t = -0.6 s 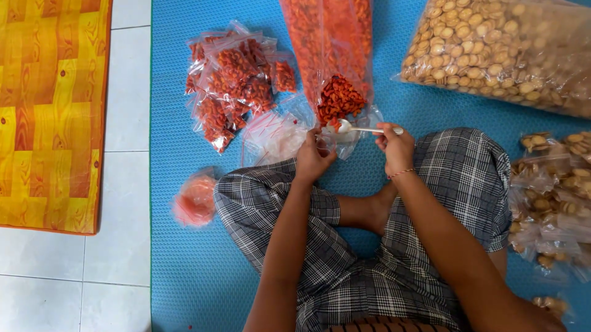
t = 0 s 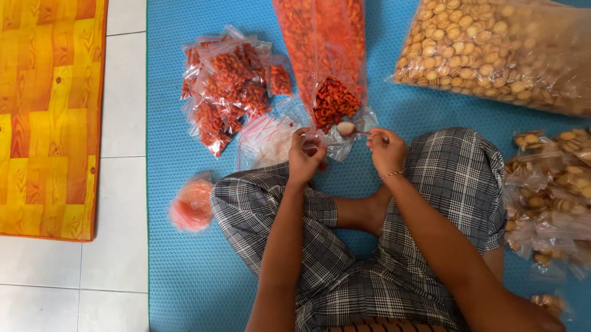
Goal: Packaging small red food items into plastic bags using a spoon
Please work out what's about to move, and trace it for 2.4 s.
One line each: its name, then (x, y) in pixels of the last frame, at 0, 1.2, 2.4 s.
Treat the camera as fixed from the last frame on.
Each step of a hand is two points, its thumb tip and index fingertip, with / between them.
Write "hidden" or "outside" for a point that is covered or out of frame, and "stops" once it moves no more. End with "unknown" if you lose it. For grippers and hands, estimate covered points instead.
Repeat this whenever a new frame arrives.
white plastic spoon: (360, 133) hidden (360, 162)
small clear zip bag of red snacks: (313, 148) (338, 144) (341, 149)
left hand: (325, 146)/(309, 130) (334, 155)/(328, 139) (343, 159)/(337, 148)
right hand: (375, 136)/(371, 132) (336, 160)/(341, 133) (347, 135)/(349, 127)

